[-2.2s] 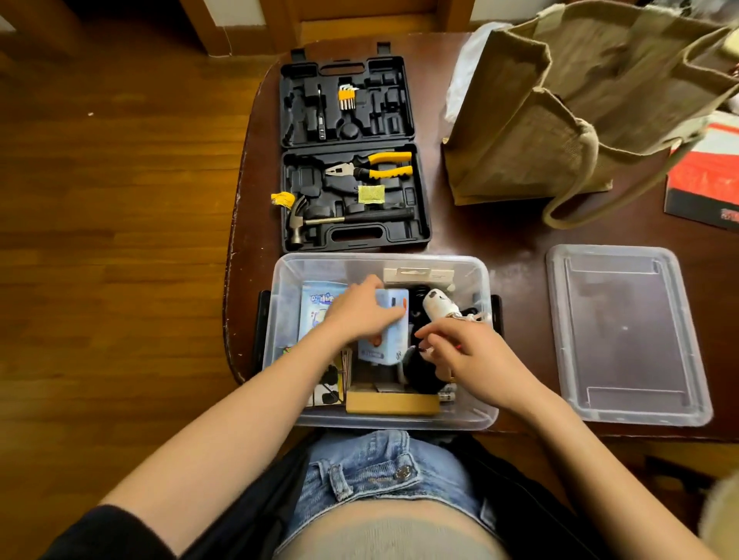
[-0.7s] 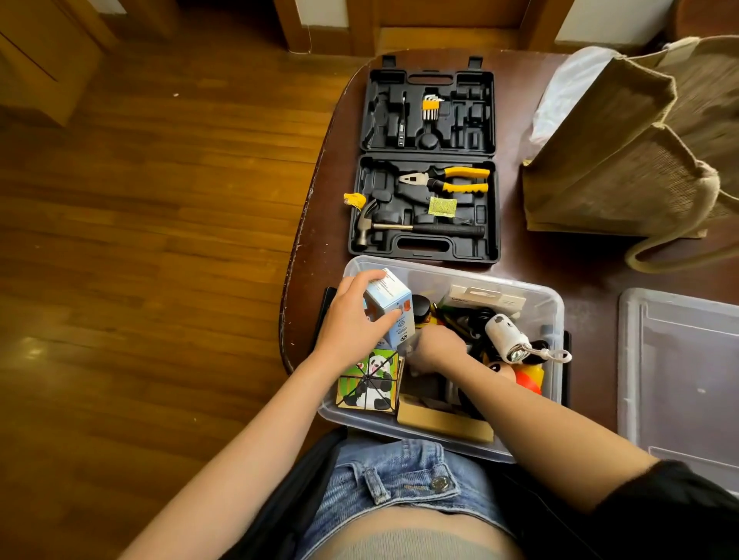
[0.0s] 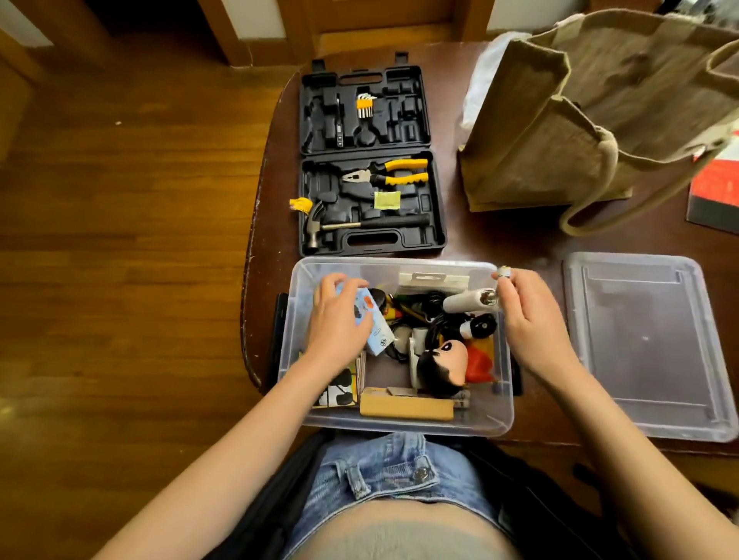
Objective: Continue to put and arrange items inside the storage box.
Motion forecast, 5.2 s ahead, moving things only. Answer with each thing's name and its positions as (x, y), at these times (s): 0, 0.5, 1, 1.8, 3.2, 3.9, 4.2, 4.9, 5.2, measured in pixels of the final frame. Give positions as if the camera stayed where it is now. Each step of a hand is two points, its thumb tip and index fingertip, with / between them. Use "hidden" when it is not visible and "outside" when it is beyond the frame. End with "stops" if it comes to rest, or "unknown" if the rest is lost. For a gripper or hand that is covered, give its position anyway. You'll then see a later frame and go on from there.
light blue Q88 carton: (372, 321) (372, 322) (372, 322) (372, 322) (372, 322) (372, 322) (372, 322) (372, 322) (355, 315)
cartoon boy figurine: (453, 366) (461, 365) (354, 310) (338, 314) (338, 314) (338, 314) (338, 314) (391, 325) (402, 319)
white battery: (503, 275) (501, 286) (423, 309) (464, 355) (453, 348) hidden hidden hidden hidden
coiled black cable: (445, 329) (445, 329) (445, 329) (470, 324) (424, 329) (415, 330) (411, 331) (443, 380) (449, 379)
black cable bundle with white tie: (477, 328) (477, 328) hidden hidden hidden hidden hidden (446, 362) (450, 354)
left hand: (368, 311)/(367, 284) (475, 362)/(441, 328) (361, 295)/(343, 284) (456, 336)/(466, 305) (422, 343)/(431, 306) (420, 342)/(429, 303) (421, 335)/(432, 305) (384, 310)/(378, 286) (379, 347)/(369, 306)
right hand: (503, 277)/(494, 299) (498, 283)/(496, 307) (419, 298)/(415, 325) (467, 336)/(458, 362) (460, 354)/(459, 361) (455, 355)/(453, 359) (432, 347)/(425, 315) (453, 369)/(450, 364) (444, 358)/(434, 318)

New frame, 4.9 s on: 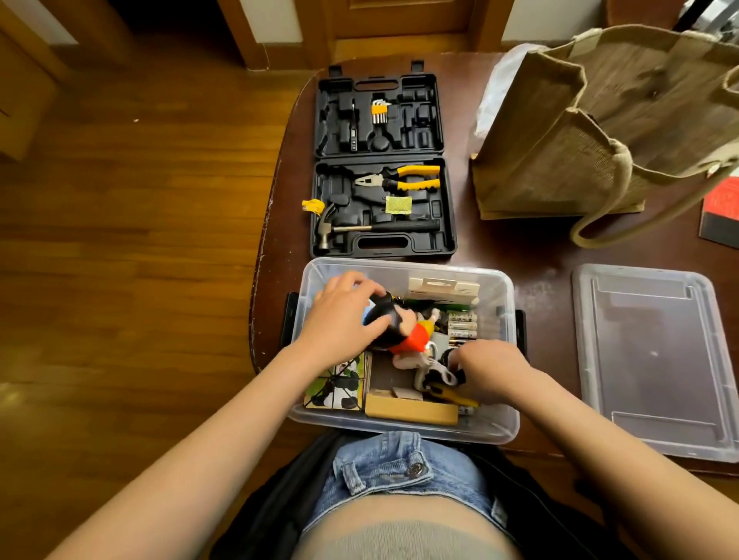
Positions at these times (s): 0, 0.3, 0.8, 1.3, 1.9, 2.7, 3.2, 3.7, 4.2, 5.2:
light blue Q88 carton: (369, 312) (362, 316) (367, 318) (388, 315) hidden hidden (444, 318) stops
cartoon boy figurine: (397, 328) (408, 322) (396, 318) (499, 319) (459, 300) (382, 293) (343, 299) stops
black cable bundle with white tie: (450, 367) (455, 359) (423, 367) (392, 375) stops
yellow plastic tweezers: hidden hidden hidden hidden hidden hidden hidden hidden (381, 311) (373, 339)
left hand: (391, 312)/(386, 288) (385, 349)/(375, 308) (367, 312)/(358, 292) (374, 297)/(366, 297) (387, 283)/(400, 286) (363, 315)/(366, 300) (326, 293)/(343, 279) (342, 311)/(363, 288) (336, 311)/(359, 287) (347, 311)/(348, 281)
right hand: (458, 374)/(454, 369) (448, 362)/(440, 323) (383, 339)/(399, 307) (482, 320)/(517, 280) (472, 286)/(484, 274) (381, 315)/(384, 264) (335, 320)/(350, 280) (374, 324)/(371, 294) (389, 348)/(381, 329) (377, 335)/(383, 331)

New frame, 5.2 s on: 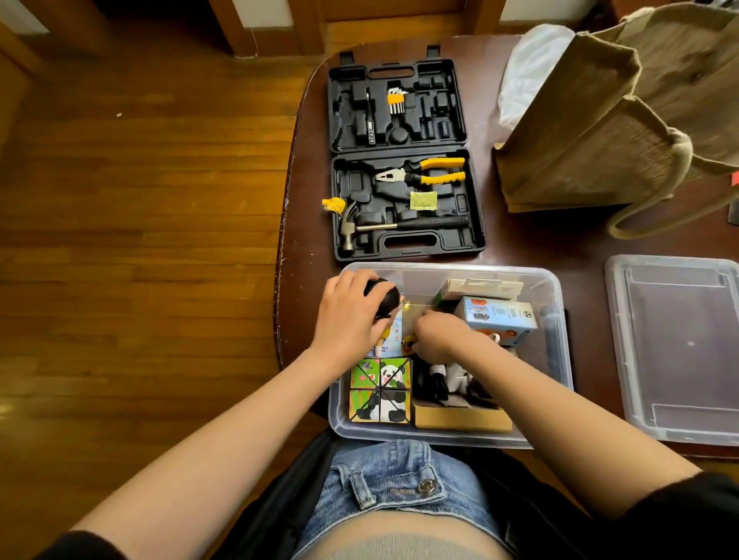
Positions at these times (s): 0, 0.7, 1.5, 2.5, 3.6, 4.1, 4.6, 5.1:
light blue Q88 carton: (497, 320) (471, 323) (520, 325) (514, 311) (474, 311) stops
small round silver-lidded jar: hidden hidden hidden (456, 329) (441, 339) (450, 343) (483, 354) (473, 335)
yellow plastic tweezers: (410, 343) hidden hidden hidden hidden hidden (468, 340) (448, 349)
left hand: (388, 318)/(388, 286) (442, 334)/(443, 322) (470, 333)/(453, 317) (471, 351)/(463, 332) (468, 353)/(453, 341) (470, 352)/(465, 341) (484, 346)/(479, 331) (451, 322)/(456, 321)
right hand: (415, 340)/(419, 335) (497, 340)/(500, 311) (519, 346)/(523, 307) (511, 330)/(516, 294) (518, 356)/(499, 333) (505, 371)/(496, 361) (487, 366)/(480, 340) (488, 343)/(487, 336)

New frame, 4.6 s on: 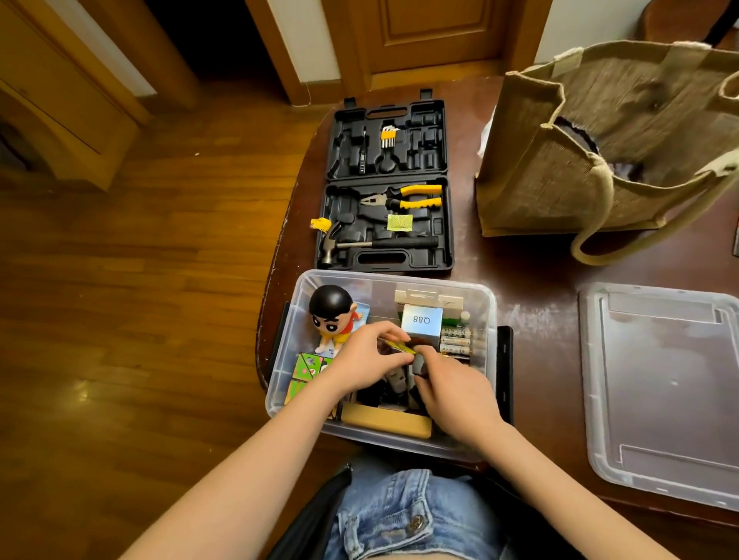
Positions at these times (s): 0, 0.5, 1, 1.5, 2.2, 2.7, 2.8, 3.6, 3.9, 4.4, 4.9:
small white handheld fan: (418, 373) (418, 373) (418, 373) (418, 373) (418, 373) (417, 368) (415, 368) (407, 357) (408, 329) (382, 296) (377, 307)
small round silver-lidded jar: (417, 363) (409, 343) (414, 365) (428, 375) (446, 342) (450, 336) stops
yellow lip balm tube with red cap: hidden hidden hidden hidden (385, 354) (387, 354) hidden hidden hidden (376, 329) hidden
yellow plastic tweezers: (398, 345) (385, 353) hidden hidden hidden hidden hidden hidden hidden hidden hidden
left hand: (412, 353)/(410, 338) (386, 328)/(396, 328) (364, 355)/(372, 347) (373, 356)/(379, 338) (375, 359)/(378, 351) (378, 357)/(389, 348) (376, 356)/(390, 348) (376, 352)/(391, 335) (368, 338)/(398, 318) (366, 346)/(365, 340) (378, 364)/(381, 359)
right hand: (413, 372)/(412, 348) (417, 350)/(420, 345) (422, 370)/(431, 373) (444, 376)/(437, 371) (432, 361)/(438, 362) (406, 367)/(426, 361) (405, 370)/(421, 365) (392, 367)/(409, 349) (395, 336)/(414, 324) (367, 299)/(384, 284) (372, 309)/(387, 300)

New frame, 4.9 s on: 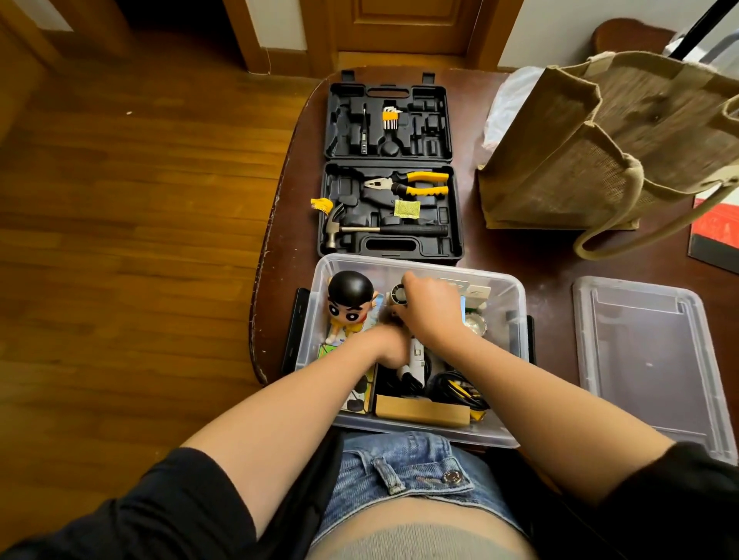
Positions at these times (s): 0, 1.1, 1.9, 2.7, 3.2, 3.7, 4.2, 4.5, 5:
white gadget with wrist strap: (417, 360) (417, 360) (412, 349) (474, 358) (479, 353) (483, 352) (455, 333) (442, 327) (439, 327)
yellow lip balm tube with red cap: hidden (405, 328) (404, 329) (412, 334) (411, 322) (438, 368) (429, 378) stops
left hand: (399, 355)/(398, 350) (391, 333)/(395, 319) (388, 335)/(393, 328) (410, 352)/(394, 340) (388, 338)/(384, 331) (419, 381)/(413, 371) (463, 374)/(445, 351) (449, 351)/(436, 357) (443, 355)/(437, 356)
right hand: (396, 299)/(411, 290) (445, 358)/(440, 361) (405, 354)/(418, 361) (474, 360)/(497, 378) (483, 349)/(495, 369) (499, 340)/(508, 358) (477, 317)/(473, 335) (444, 324)/(445, 323) (439, 328)/(431, 318)

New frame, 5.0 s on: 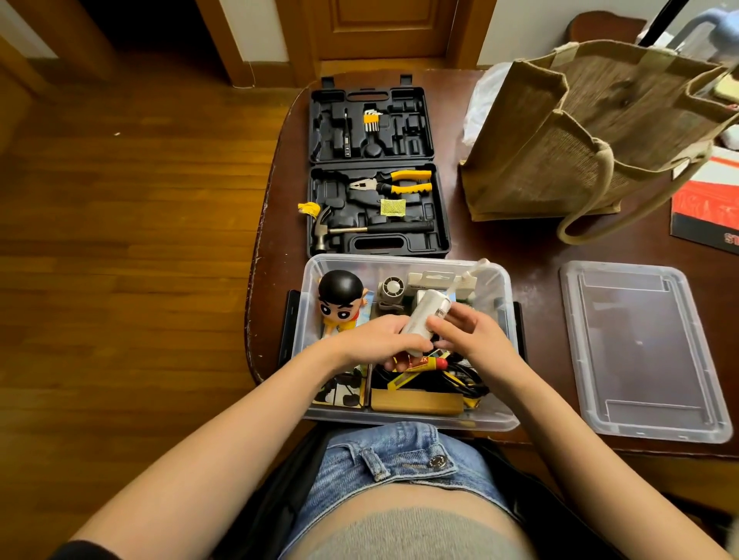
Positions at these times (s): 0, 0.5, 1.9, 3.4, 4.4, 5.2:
white gadget with wrist strap: (426, 316) (390, 305) hidden (395, 311) stops
coiled black cable: (462, 379) (462, 379) hidden hidden (462, 372) (399, 320)
left hand: (432, 343)/(427, 345) (377, 321)/(387, 330) (369, 340)/(369, 356) (379, 335)/(379, 345) (435, 381)/(454, 362) (403, 312)/(399, 309)
right hand: (427, 318)/(418, 308) (390, 312)/(397, 300) (387, 328)/(379, 311) (405, 350)/(411, 344) (481, 322)/(466, 292) (460, 349)/(455, 346)

